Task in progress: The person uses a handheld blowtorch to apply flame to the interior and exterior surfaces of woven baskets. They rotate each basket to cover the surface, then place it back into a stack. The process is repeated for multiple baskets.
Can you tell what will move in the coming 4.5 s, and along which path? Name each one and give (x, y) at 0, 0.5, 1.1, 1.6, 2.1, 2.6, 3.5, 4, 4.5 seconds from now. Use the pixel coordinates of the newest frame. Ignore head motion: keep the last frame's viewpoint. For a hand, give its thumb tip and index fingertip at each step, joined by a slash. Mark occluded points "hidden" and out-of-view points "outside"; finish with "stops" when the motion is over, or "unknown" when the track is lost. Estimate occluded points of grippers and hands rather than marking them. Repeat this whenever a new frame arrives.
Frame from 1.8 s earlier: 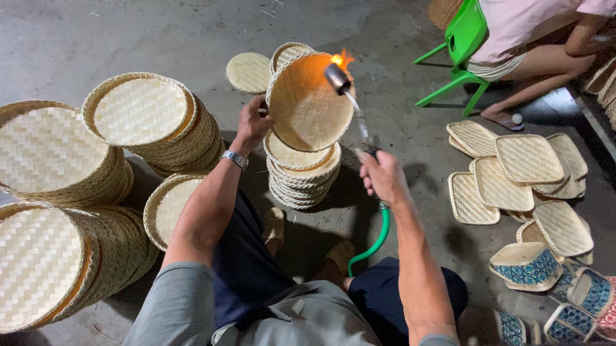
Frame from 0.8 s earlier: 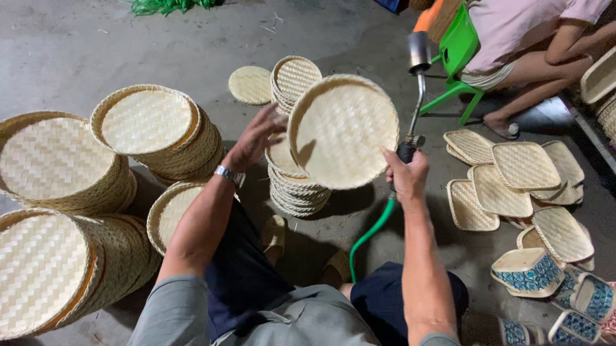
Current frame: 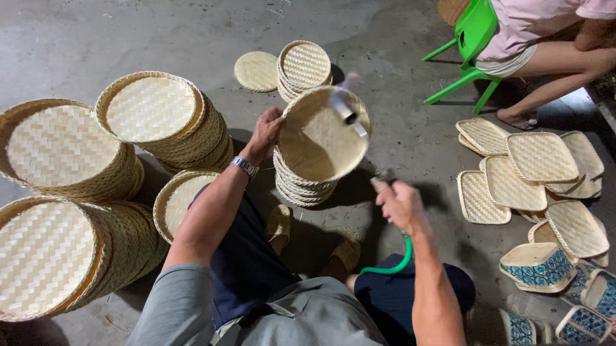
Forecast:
blowtorch with green hose: (366, 149) (345, 161) (355, 144) (338, 161) (355, 155) (358, 156) (374, 147) (377, 151) (371, 142)
round woven bamboo basket: (322, 134) (303, 95) (294, 83) (291, 79) (287, 75) (288, 78) (293, 99) (295, 111) (295, 116)
left hand: (283, 117)/(285, 118) (261, 102)/(261, 98) (252, 96)/(251, 92) (249, 94)/(249, 90) (246, 93)/(245, 90) (245, 96)/(244, 89) (253, 97)/(253, 93) (253, 104)/(256, 97) (258, 103)/(260, 94)
right hand: (377, 182)/(382, 200) (352, 193)/(358, 204) (360, 179)/(369, 195) (348, 192)/(351, 202) (358, 188)/(364, 201) (363, 185)/(369, 198) (374, 174)/(380, 193) (380, 177)/(386, 195) (376, 169)/(381, 190)

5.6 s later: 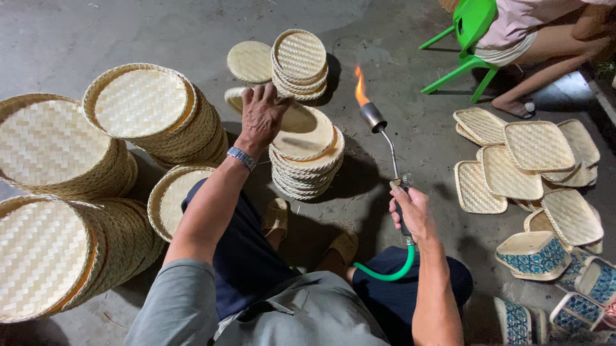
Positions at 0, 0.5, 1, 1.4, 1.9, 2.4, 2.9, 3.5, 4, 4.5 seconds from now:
blowtorch with green hose: (393, 156) (398, 159) (347, 154) (355, 140) (333, 143) (359, 131) (338, 135) (324, 155) (333, 150) (349, 155)
round woven bamboo basket: (269, 111) (299, 131) (295, 117) (296, 108) (300, 103) (300, 102) (299, 92) (273, 71) (268, 66) (269, 61)
left hand: (285, 104)/(292, 100) (285, 107)/(294, 98) (282, 105)/(286, 93) (263, 94)/(269, 95) (259, 91)/(266, 90) (257, 89)/(263, 89) (255, 93)/(258, 90) (229, 86)/(233, 80) (217, 83)/(225, 76) (212, 80)/(221, 73)
right hand: (394, 187)/(391, 196) (398, 191)/(394, 201) (359, 188)/(363, 204) (359, 171)/(361, 186) (346, 177)/(352, 194) (363, 162)/(365, 181) (347, 171)/(347, 187) (337, 191)/(344, 206) (342, 183)/(347, 198) (356, 190)/(359, 207)

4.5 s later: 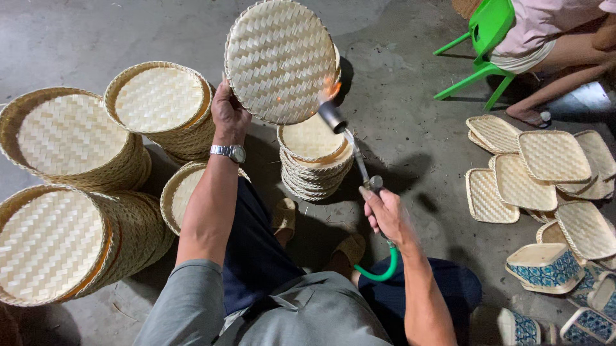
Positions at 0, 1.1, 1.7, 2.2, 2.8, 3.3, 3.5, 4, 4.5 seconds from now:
blowtorch with green hose: (358, 157) (367, 158) (384, 148) (385, 152) (382, 153) (377, 133) (346, 139) (358, 138) (390, 157)
round woven bamboo basket: (281, 62) (284, 66) (286, 74) (295, 97) (296, 106) (302, 110) (304, 109) (308, 105) (270, 79)
left hand: (225, 79)/(233, 72) (226, 78)/(235, 72) (228, 80)/(236, 75) (240, 85)/(247, 83) (249, 87)/(254, 86) (263, 89)/(268, 93) (269, 90)/(275, 91) (268, 89)/(275, 90) (235, 74)/(241, 70)
right hand: (364, 191)/(367, 208) (375, 195)/(373, 207) (393, 182)/(388, 194) (391, 179)/(388, 193) (389, 179)/(387, 192) (381, 161)/(380, 176) (361, 172)/(365, 192) (366, 172)/(364, 185) (390, 184)/(389, 195)

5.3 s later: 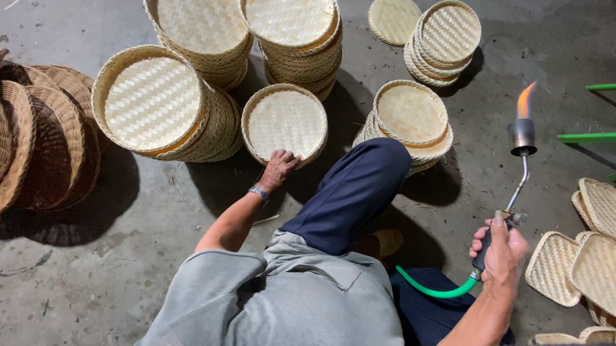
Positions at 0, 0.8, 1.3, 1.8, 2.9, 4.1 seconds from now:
blowtorch with green hose: (520, 185) (517, 187) (529, 185) (528, 194) (520, 224) (476, 184)
round woven bamboo basket: (411, 112) (411, 112) (411, 112) (411, 112) (413, 115) (505, 31)
left hand: (291, 167)/(301, 157) (278, 140)/(262, 122) (329, 180)/(333, 170) (310, 183)/(313, 176) (376, 117)/(369, 114) (431, 56)/(427, 40)
right hand: (498, 217)/(489, 224) (493, 221)/(484, 227) (501, 222)/(492, 228) (500, 230)/(491, 234) (493, 250)/(479, 261) (461, 218)/(454, 226)

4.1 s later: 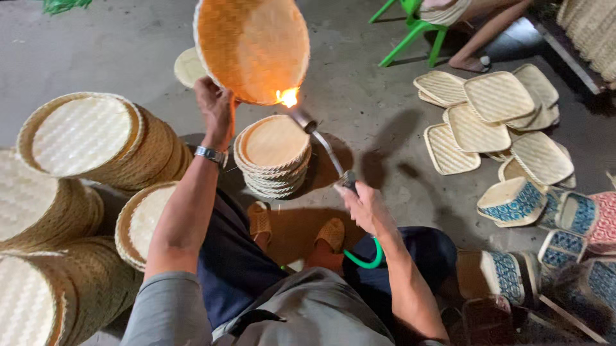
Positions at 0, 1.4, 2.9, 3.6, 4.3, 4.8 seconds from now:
blowtorch with green hose: (331, 157) (351, 115) (351, 102) (323, 104) (325, 154) (354, 102)
round woven bamboo basket: (252, 46) (269, 70) (269, 81) (272, 93) (255, 63) (287, 84)
left hand: (230, 88)/(217, 79) (235, 103)/(230, 88) (233, 104)/(228, 86) (235, 107)/(233, 88) (227, 102)/(220, 88) (251, 119)/(245, 106)
right hand: (341, 189)/(344, 197) (354, 142)/(358, 156) (353, 125)/(354, 137) (331, 133)/(339, 152) (336, 182)/(345, 198) (342, 142)/(346, 150)

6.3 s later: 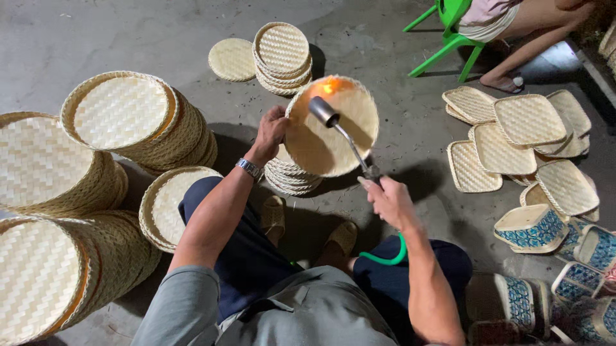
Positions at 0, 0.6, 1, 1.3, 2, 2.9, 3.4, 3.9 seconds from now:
blowtorch with green hose: (351, 146) (335, 167) (360, 143) (371, 137) (375, 132) (378, 123) (341, 122) (354, 142)
round woven bamboo basket: (330, 126) (287, 67) (282, 65) (286, 69) (290, 76) (305, 95) (311, 103) (310, 105)
left hand: (289, 119)/(292, 117) (249, 90)/(248, 85) (245, 91)/(243, 85) (245, 88)/(244, 85) (248, 87)/(248, 84) (262, 98)/(263, 91) (272, 104)/(273, 98) (275, 106)/(261, 75)
right hand: (364, 182)/(373, 198) (349, 197)/(349, 198) (363, 175)/(368, 186) (371, 168)/(378, 182) (380, 167)/(383, 175) (381, 158)/(381, 168) (354, 160)/(358, 171) (362, 176)/(365, 186)

